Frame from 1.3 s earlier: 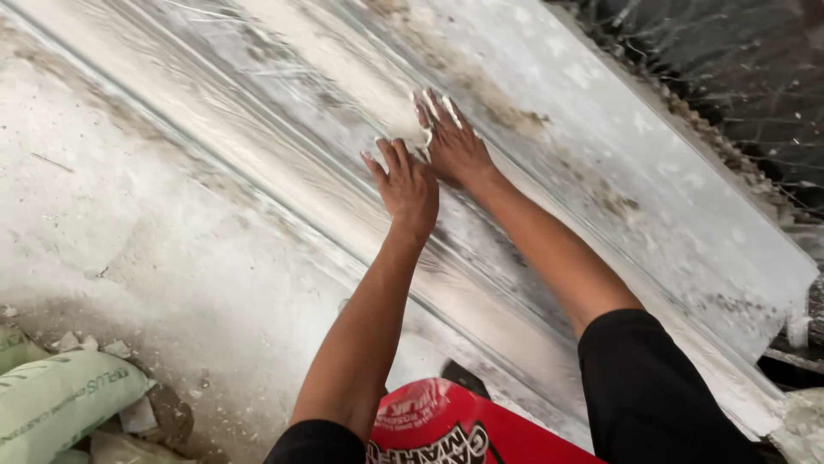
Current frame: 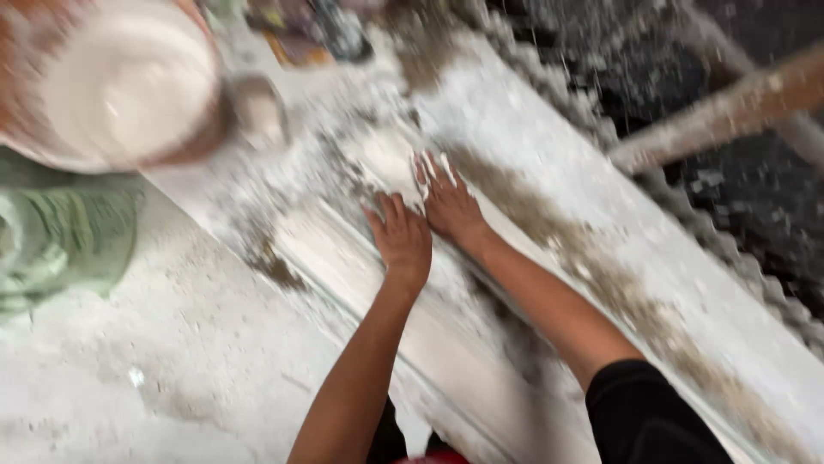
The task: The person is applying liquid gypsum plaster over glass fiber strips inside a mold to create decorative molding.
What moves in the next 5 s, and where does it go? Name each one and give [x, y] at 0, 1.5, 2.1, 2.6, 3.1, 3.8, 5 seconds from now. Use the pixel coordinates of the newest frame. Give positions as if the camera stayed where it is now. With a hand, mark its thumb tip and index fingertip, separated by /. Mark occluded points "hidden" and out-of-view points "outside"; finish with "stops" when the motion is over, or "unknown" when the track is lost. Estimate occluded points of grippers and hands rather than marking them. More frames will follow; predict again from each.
left hand: [417, 223]/[402, 209] outside outside outside outside outside outside
right hand: [418, 195]/[415, 157] [635, 428]/[678, 405] outside outside outside outside outside

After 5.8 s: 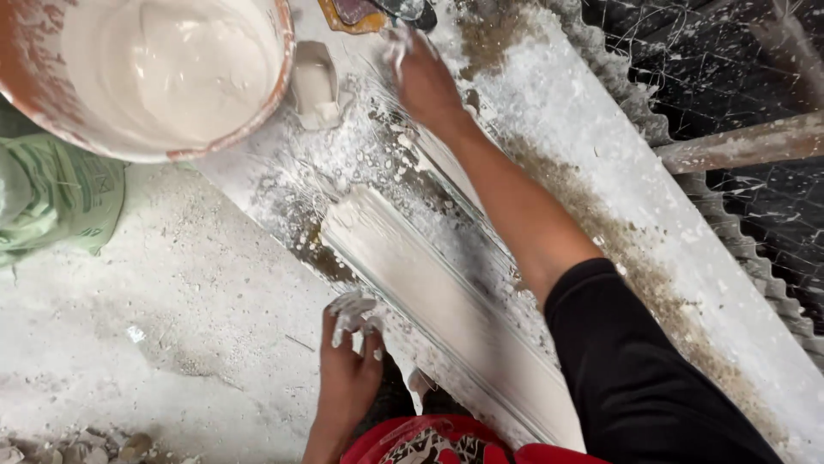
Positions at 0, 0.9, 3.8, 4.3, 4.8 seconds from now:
left hand: [374, 333]/[359, 298] [522, 273]/[566, 267] [606, 413]/[601, 392] [613, 431]/[609, 413] [617, 430]/[610, 408]
right hand: [389, 60]/[394, 37] [572, 290]/[579, 271] unknown

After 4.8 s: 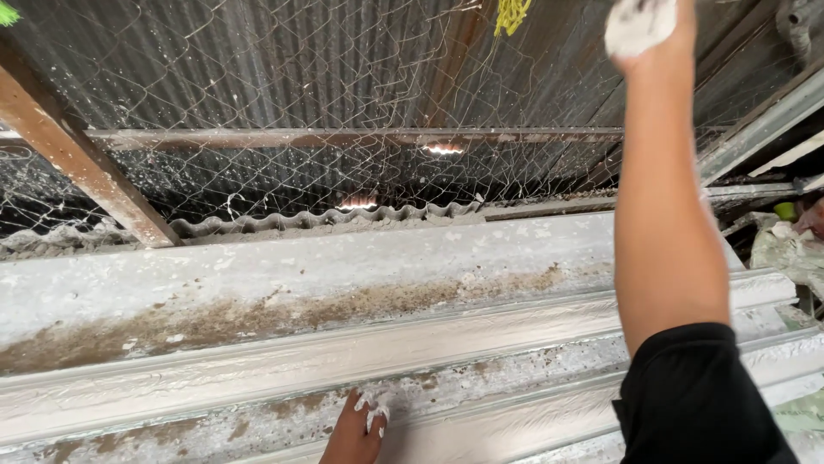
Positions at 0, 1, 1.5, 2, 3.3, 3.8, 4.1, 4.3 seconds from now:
short yellow string loop: hidden [226, 452] [75, 456] outside outside stops
short yellow string loop: hidden [180, 456] outside outside outside outside outside outside
left hand: [381, 418]/[372, 405] outside outside outside outside outside outside outside
right hand: [672, 1]/outside [245, 448]/[253, 435] [77, 461]/[96, 445] outside outside outside [28, 459]/[68, 442] outside/[45, 449]

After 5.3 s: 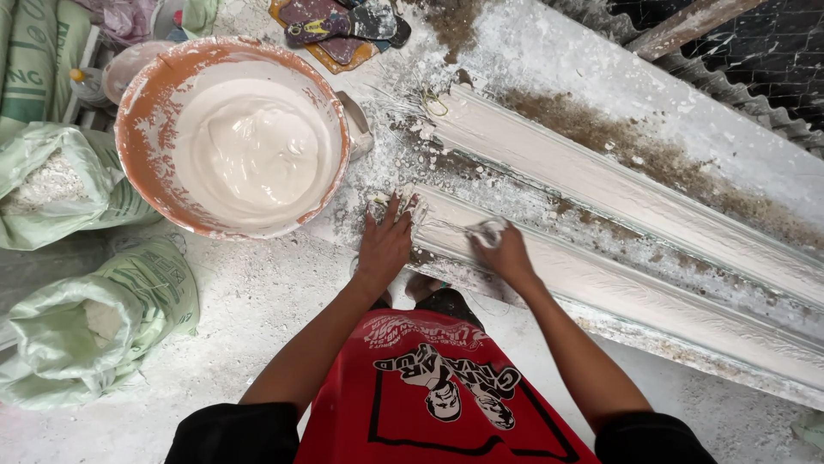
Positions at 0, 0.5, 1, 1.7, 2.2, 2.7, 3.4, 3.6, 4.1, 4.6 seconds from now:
left hand: [405, 236]/[404, 225] [462, 258]/[465, 242] [407, 237]/[404, 216] [477, 255]/[458, 217] [426, 265]/[413, 253] [415, 282]/[398, 262] [434, 245]/[418, 232] [496, 271]/[484, 241] [431, 110]/[424, 115] [444, 100]/[428, 103]
right hand: [473, 239]/[477, 232] [536, 251]/[542, 242] [405, 214]/[416, 183] [583, 290]/[597, 286] [442, 241]/[437, 204] [445, 162]/[441, 161] [559, 229]/[543, 227] [531, 195]/[525, 191] [446, 111]/[446, 99] [449, 122]/[454, 117]

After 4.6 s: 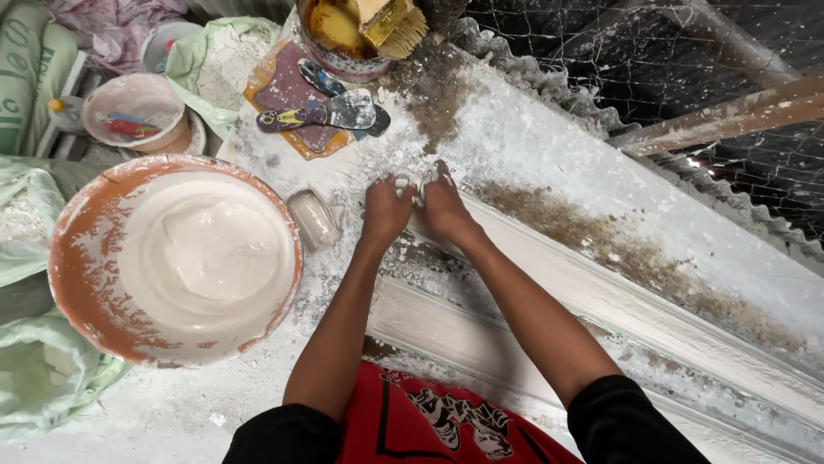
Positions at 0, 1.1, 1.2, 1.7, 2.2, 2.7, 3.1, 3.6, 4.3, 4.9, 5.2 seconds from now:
left hand: [412, 187]/[396, 186] [397, 186]/[386, 190] [398, 193]/[388, 189] [401, 200]/[392, 197] [402, 200]/[392, 197] [399, 237]/[400, 227] [425, 234]/[413, 211] [446, 231]/[433, 213] [418, 231]/[417, 204] [428, 230]/[416, 211] [405, 251]/[399, 226]
right hand: [418, 206]/[424, 199] [437, 192]/[444, 184] [449, 193]/[447, 194] [464, 174]/[446, 190] [433, 205]/[453, 201] [430, 210]/[448, 203] [434, 217]/[451, 208] [544, 262]/[555, 252] [415, 207]/[414, 180] [527, 267]/[551, 236] [433, 240]/[430, 197]

